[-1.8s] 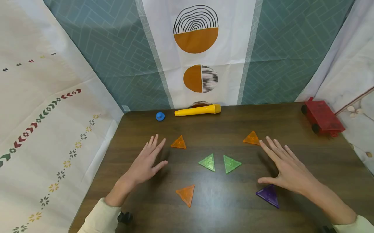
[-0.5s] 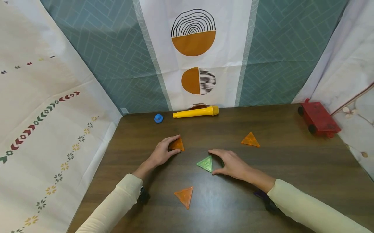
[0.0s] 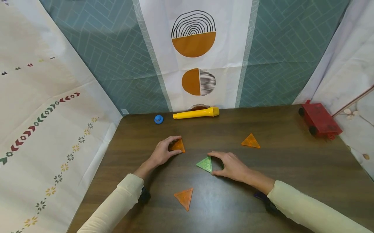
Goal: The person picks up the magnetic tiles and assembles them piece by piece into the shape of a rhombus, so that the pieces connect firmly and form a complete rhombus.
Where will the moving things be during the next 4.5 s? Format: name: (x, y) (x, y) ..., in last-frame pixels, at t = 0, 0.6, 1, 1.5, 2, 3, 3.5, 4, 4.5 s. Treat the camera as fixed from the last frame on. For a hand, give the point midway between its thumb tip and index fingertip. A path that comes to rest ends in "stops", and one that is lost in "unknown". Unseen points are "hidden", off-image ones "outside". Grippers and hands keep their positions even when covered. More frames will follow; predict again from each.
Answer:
orange triangular magnetic tile: (179, 146) (181, 147) (186, 147) (196, 150) (199, 153) stops
left hand: (179, 144) (177, 145) (182, 143) (192, 147) (195, 152) (199, 155) (194, 155) (185, 164) (188, 189)

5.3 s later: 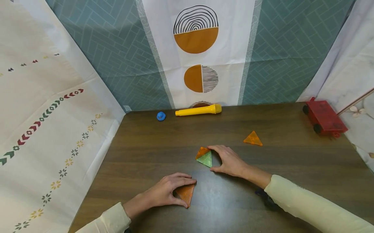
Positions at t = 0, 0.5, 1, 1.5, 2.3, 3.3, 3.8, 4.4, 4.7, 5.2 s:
orange triangular magnetic tile: (186, 193) (187, 190) (191, 189) (192, 182) (200, 166) (203, 163) stops
left hand: (190, 195) (192, 193) (191, 184) (190, 177) (196, 163) (199, 161) stops

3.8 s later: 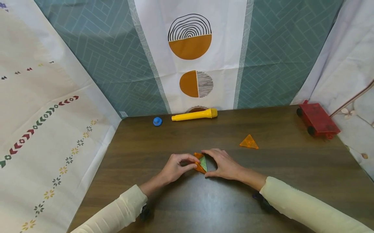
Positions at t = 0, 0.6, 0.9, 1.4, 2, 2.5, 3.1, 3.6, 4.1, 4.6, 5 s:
left hand: (196, 165) (196, 166) (195, 164) (195, 164) (193, 161) (194, 165) (194, 164) (194, 154) (212, 159) (223, 171) (224, 177)
right hand: (200, 164) (197, 167) (197, 166) (199, 167) (199, 167) (199, 167) (198, 166) (212, 151) (240, 141) (246, 141) (247, 140)

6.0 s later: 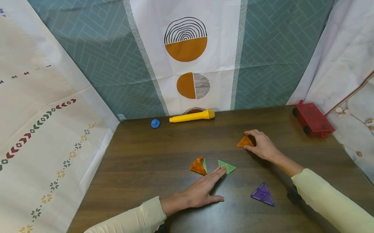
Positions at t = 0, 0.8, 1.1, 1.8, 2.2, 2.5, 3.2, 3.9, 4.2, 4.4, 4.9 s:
orange triangular magnetic tile: (245, 142) (245, 143) (245, 145) (237, 148) (231, 152) (229, 153) (226, 156) (225, 158) stops
right hand: (244, 140) (244, 140) (243, 140) (236, 145) (230, 150) (229, 152) (225, 156) (224, 159) (226, 159) (229, 160) (243, 171)

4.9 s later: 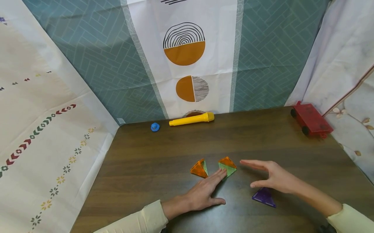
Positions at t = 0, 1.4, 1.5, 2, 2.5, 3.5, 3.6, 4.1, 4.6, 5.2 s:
purple triangular magnetic tile: (264, 197) (262, 195) (261, 193) (260, 191) (257, 188) (251, 180) (250, 180) (245, 177) (240, 178) (234, 178)
right hand: (244, 173) (261, 191) (260, 191) (260, 192) (253, 188) (245, 181) (245, 182) (241, 181) (237, 180) (233, 177)

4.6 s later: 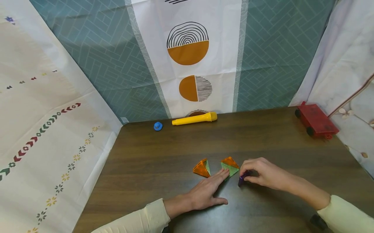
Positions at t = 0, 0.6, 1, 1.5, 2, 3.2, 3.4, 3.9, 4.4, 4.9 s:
purple triangular magnetic tile: (243, 179) (236, 178) (233, 176) (233, 174) (233, 175) (231, 172) stops
right hand: (240, 180) (236, 177) (234, 176) (234, 169) (232, 166) (228, 169) (228, 169) (227, 167) (230, 167) (231, 168)

